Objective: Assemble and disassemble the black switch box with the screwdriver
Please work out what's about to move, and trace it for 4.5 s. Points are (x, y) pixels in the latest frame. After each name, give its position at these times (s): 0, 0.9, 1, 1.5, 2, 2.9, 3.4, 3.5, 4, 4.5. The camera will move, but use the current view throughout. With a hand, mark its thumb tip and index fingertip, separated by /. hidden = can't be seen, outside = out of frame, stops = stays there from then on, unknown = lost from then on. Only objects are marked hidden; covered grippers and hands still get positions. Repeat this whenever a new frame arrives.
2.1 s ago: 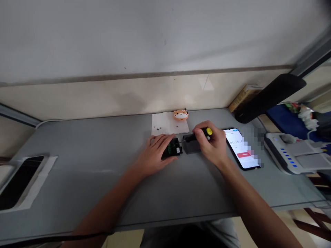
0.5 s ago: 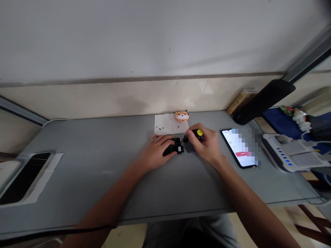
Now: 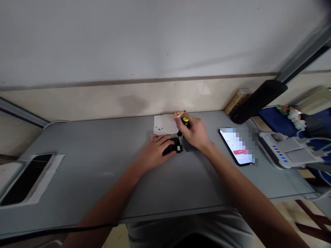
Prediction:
black and yellow screwdriver: (182, 128) (187, 130) (186, 131) (187, 130) (191, 124) (190, 126) (190, 125) (195, 127) (188, 127) (191, 127)
right hand: (176, 119)/(179, 126) (181, 121)/(187, 130) (180, 123)/(186, 131) (179, 124)/(186, 132) (184, 115)/(186, 122) (190, 114)/(192, 123) (191, 113)/(192, 120) (187, 114)/(195, 122) (187, 117)/(192, 123) (190, 115)/(193, 123)

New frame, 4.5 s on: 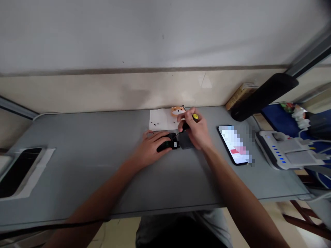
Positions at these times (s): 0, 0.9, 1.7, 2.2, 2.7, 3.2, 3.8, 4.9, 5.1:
black and yellow screwdriver: (187, 125) (186, 122) (177, 123) (188, 113) (180, 118) (178, 121) (175, 123) (159, 121) (161, 120)
tiny black screw: (174, 123) (174, 123) (174, 122) (174, 121) (161, 132) (160, 134) hidden hidden hidden
left hand: (170, 146)/(171, 142) (168, 147)/(171, 142) (169, 147)/(171, 142) (170, 147)/(171, 142) (160, 134)/(162, 132) (158, 133)/(160, 135) (153, 131)/(156, 135) (157, 133)/(159, 138) (157, 134)/(158, 138)
right hand: (186, 112)/(189, 120) (190, 108)/(188, 118) (177, 116)/(176, 122) (190, 107)/(191, 111) (189, 108)/(183, 114) (185, 110)/(180, 115) (178, 115)/(177, 121) (151, 116)/(161, 119) (155, 112)/(165, 117)

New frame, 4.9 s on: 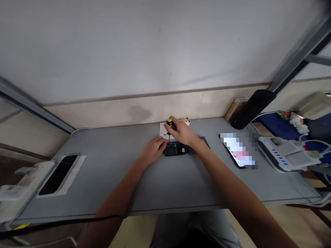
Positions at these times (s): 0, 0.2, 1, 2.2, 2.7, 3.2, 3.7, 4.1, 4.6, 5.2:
black and yellow screwdriver: (169, 129) (171, 129) (174, 130) (175, 131) (179, 132) (178, 132) (196, 134) (205, 143) (189, 150) (198, 123)
black switch box cover: (198, 145) (198, 145) (198, 145) (198, 145) (198, 145) (198, 145) (198, 145) (198, 145) (183, 149) (182, 148)
left hand: (167, 141)/(168, 145) (167, 141)/(168, 145) (166, 141)/(168, 145) (166, 141)/(168, 145) (166, 142)/(169, 145) (167, 143)/(169, 146) (171, 154)/(171, 142) (167, 157)/(172, 141) (173, 158)/(176, 139) (175, 158)/(176, 147)
right hand: (163, 125)/(171, 127) (166, 123)/(174, 126) (177, 117)/(170, 123) (176, 120)/(177, 127) (175, 120)/(182, 126) (175, 120)/(178, 129) (185, 136)/(185, 134) (197, 151)/(194, 144) (185, 158)/(181, 149) (207, 107)/(196, 119)

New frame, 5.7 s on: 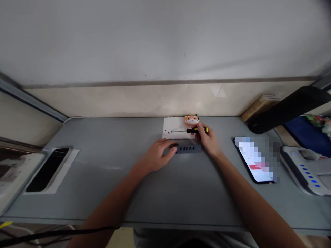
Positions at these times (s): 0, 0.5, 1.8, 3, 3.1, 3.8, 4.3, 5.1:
black and yellow screwdriver: (192, 131) (201, 128) (192, 132) (209, 131) (209, 132) stops
black switch box base with circuit board: (186, 147) (185, 146) (183, 146) (177, 146) stops
black switch box cover: (186, 145) (185, 144) (183, 143) (178, 144) stops
left hand: (175, 148)/(179, 146) (174, 142)/(175, 150) (171, 148)/(173, 151) (168, 145)/(173, 146) (171, 146)/(177, 145) (182, 145)/(185, 143) stops
right hand: (198, 122)/(191, 130) (212, 116)/(202, 126) (195, 122)/(191, 130) (216, 118)/(212, 128) (215, 119)/(211, 129) (213, 121)/(211, 129) (213, 121)/(211, 129) (213, 124)/(210, 130)

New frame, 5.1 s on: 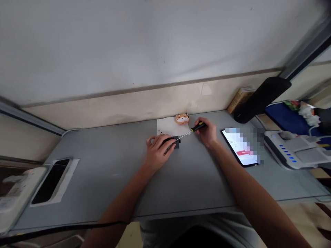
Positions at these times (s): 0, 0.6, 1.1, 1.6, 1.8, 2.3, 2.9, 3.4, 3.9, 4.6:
black and yellow screwdriver: (195, 128) (180, 127) (179, 128) (192, 121) (193, 122) (192, 122) (192, 127) (188, 131) (188, 130) (174, 129)
black switch box base with circuit board: (170, 143) (174, 145) (174, 147) (176, 147) (178, 149) (178, 149) (177, 142) (177, 142) (177, 143) (173, 142)
black switch box cover: (170, 142) (174, 144) (174, 145) (176, 146) (178, 148) (178, 148) (177, 142) (177, 142) (177, 143) (173, 142)
left hand: (172, 142)/(175, 141) (174, 146)/(179, 146) (165, 152)/(172, 145) (169, 144)/(169, 143) (170, 145)/(171, 144) (173, 160)/(174, 143) (165, 139)/(170, 142) (160, 141)/(165, 139) (162, 143)/(168, 141) (160, 142)/(164, 143)
right hand: (198, 118)/(197, 124) (181, 122)/(180, 127) (181, 122)/(179, 127) (198, 110)/(193, 120) (198, 109)/(194, 119) (196, 112)/(193, 121) (197, 117)/(197, 123) (192, 124)/(190, 128) (193, 123)/(191, 127) (175, 124)/(173, 128)

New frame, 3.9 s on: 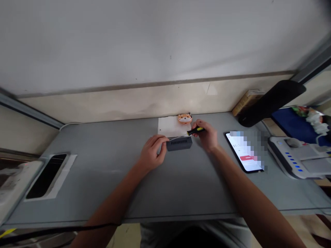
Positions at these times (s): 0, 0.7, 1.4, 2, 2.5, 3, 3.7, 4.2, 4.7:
black and yellow screwdriver: (192, 132) (177, 129) (198, 125) (204, 128) (205, 128) (205, 128) (193, 124) (223, 152) (207, 163)
black switch box base with circuit board: (179, 144) (175, 143) (173, 144) (174, 144) (173, 144) (175, 143) (174, 144) (179, 151) (179, 151)
black switch box cover: (179, 144) (175, 143) (173, 144) (174, 144) (173, 144) (175, 143) (174, 144) (179, 151) (179, 151)
left hand: (164, 143)/(170, 142) (161, 142)/(166, 143) (152, 139)/(160, 138) (160, 142)/(168, 140) (155, 141)/(164, 142) (175, 147)/(183, 139) (165, 147)/(167, 139) (170, 145)/(172, 143) (168, 143)/(171, 144)
right hand: (197, 125)/(195, 129) (178, 124)/(176, 128) (205, 116)/(202, 121) (210, 118)/(210, 123) (211, 119)/(210, 124) (211, 117)/(210, 123) (202, 112)/(194, 123) (232, 132)/(222, 149) (209, 150)/(207, 165)

